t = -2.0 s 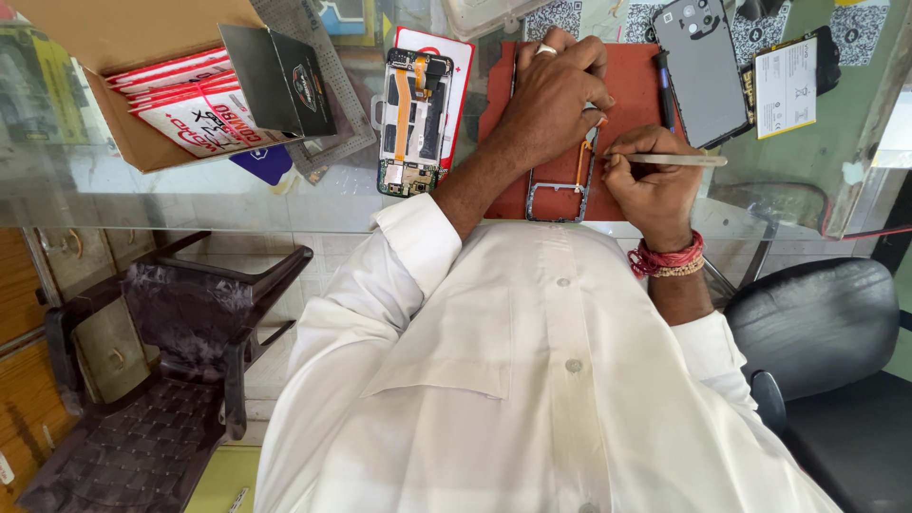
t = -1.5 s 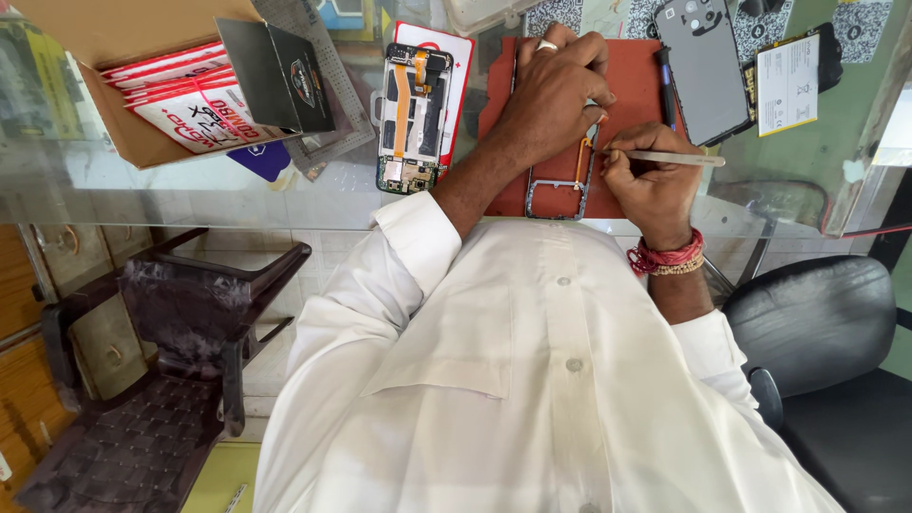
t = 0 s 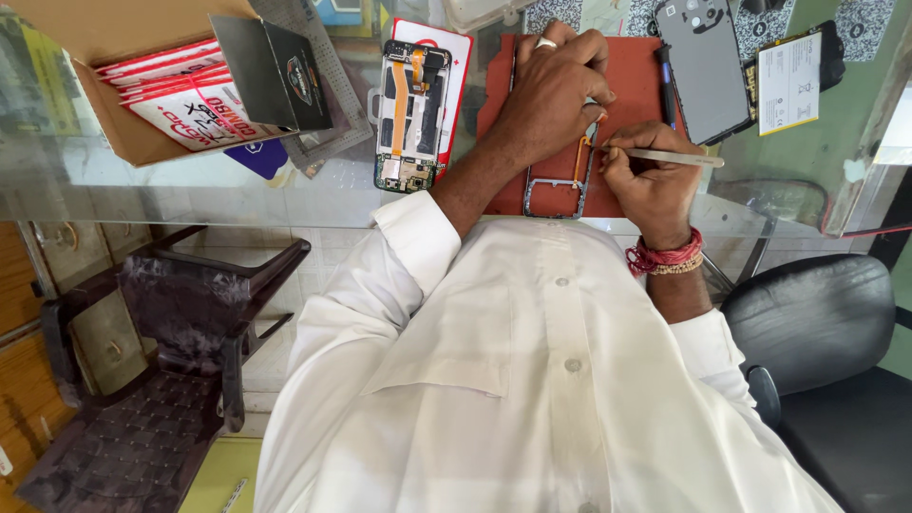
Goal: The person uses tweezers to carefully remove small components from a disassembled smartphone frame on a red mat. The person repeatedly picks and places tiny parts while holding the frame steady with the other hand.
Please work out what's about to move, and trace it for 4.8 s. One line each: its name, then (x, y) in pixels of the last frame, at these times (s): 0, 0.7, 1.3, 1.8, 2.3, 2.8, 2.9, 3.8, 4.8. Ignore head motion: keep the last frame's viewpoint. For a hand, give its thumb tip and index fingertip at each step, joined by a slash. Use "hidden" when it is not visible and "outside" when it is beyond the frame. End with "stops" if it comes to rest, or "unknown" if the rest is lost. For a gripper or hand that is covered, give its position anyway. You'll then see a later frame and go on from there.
metal tweezers: (661, 155) (662, 154) (661, 155) (660, 156) (660, 155) (662, 154) (665, 154) (599, 172) (734, 132)
left hand: (601, 119)/(607, 108) (604, 118)/(607, 110) (603, 119)/(606, 111) (602, 119)/(605, 111) (603, 117)/(606, 108) (601, 118)/(605, 108) (602, 117)/(604, 109) (601, 117)/(604, 105) (591, 99)/(605, 95)
right hand: (611, 148)/(617, 144) (611, 147)/(617, 145) (611, 149)/(616, 145) (610, 149)/(622, 149) (608, 149)/(617, 147) (611, 148)/(617, 146) (613, 148)/(619, 146) (588, 148)/(595, 142) (693, 137)/(679, 134)

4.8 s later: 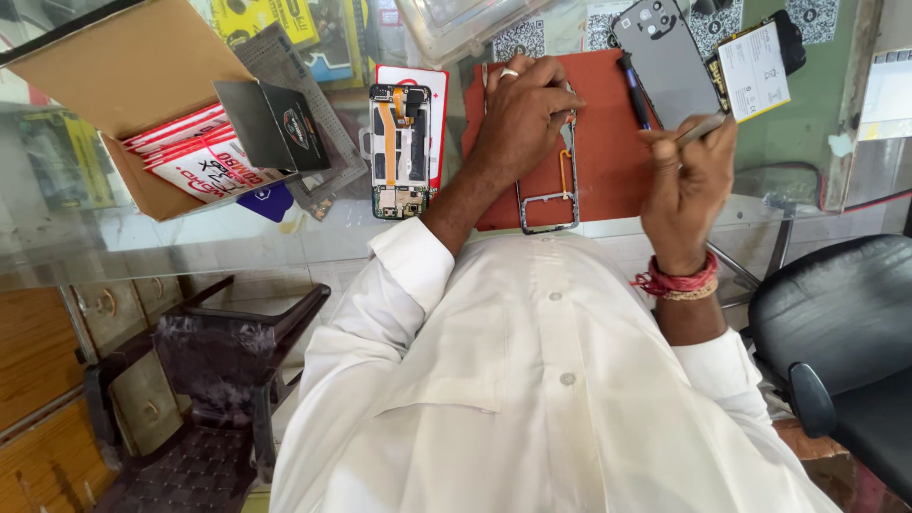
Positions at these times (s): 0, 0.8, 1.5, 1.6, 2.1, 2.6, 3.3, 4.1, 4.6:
metal tweezers: (698, 131) (606, 184) (601, 176) (601, 176) (600, 177) (599, 175) (599, 178) (596, 171) (596, 169)
left hand: (568, 117)/(579, 113) (546, 110)/(556, 97) (526, 106)/(531, 109) stops
right hand: (661, 140)/(648, 140) (576, 158)/(586, 155) (567, 154)/(574, 152) (567, 156)/(576, 153) (567, 156)/(576, 155) (567, 153)/(574, 153) (566, 155)/(574, 154) (564, 150)/(570, 150) (564, 150)/(569, 147)

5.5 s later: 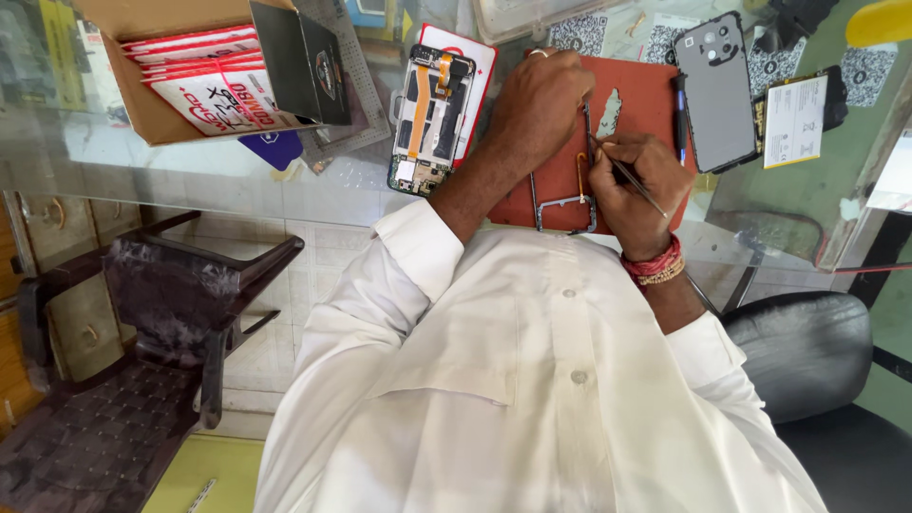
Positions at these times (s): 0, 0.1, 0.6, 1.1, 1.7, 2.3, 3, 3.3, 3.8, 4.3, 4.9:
metal tweezers: (631, 178) (629, 178) (631, 178) (634, 175) (636, 172) (635, 166) (632, 161) (632, 164) (632, 161) (646, 140) (650, 137)
right hand: (602, 153)/(608, 154) (601, 147)/(609, 150) (601, 145)/(609, 147) (602, 147)/(608, 145) (603, 144)/(609, 142) (601, 141)/(608, 137) (600, 136)/(605, 134) (600, 140)/(606, 138) (600, 135)/(605, 131) (610, 113)/(618, 111) (610, 115)/(613, 113)

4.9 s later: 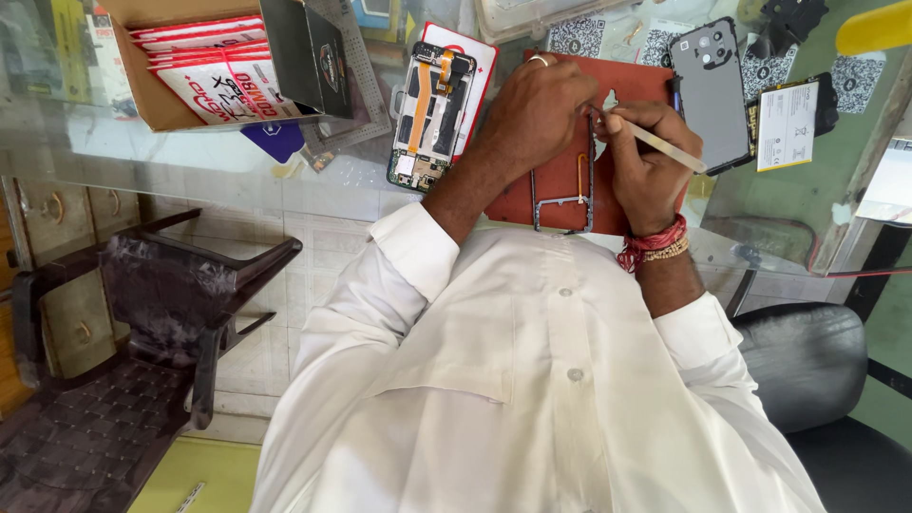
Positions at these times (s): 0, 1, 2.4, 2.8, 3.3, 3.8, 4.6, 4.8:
metal tweezers: (653, 141) (624, 150) (643, 147) (643, 147) (641, 146) (642, 146) (657, 142) (655, 142)

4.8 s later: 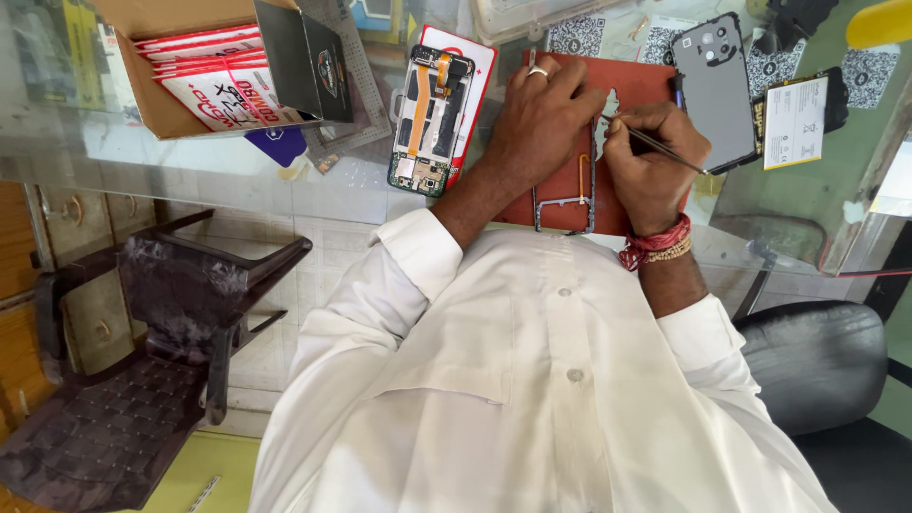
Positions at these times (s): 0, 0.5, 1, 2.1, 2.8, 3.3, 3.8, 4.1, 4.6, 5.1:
metal tweezers: (654, 144) (640, 148) (640, 146) (640, 152) (636, 150) (645, 148) (637, 149) stops
left hand: (584, 114)/(593, 106) (585, 106)/(581, 99) (577, 81)/(596, 65) (590, 96)/(583, 96) stops
right hand: (616, 120)/(626, 126) (605, 127)/(616, 129) (605, 125)/(613, 125) (601, 132)/(611, 134) (600, 133)/(606, 131) (602, 125)/(611, 127) (599, 127)/(607, 124) (599, 130)/(608, 128) stops

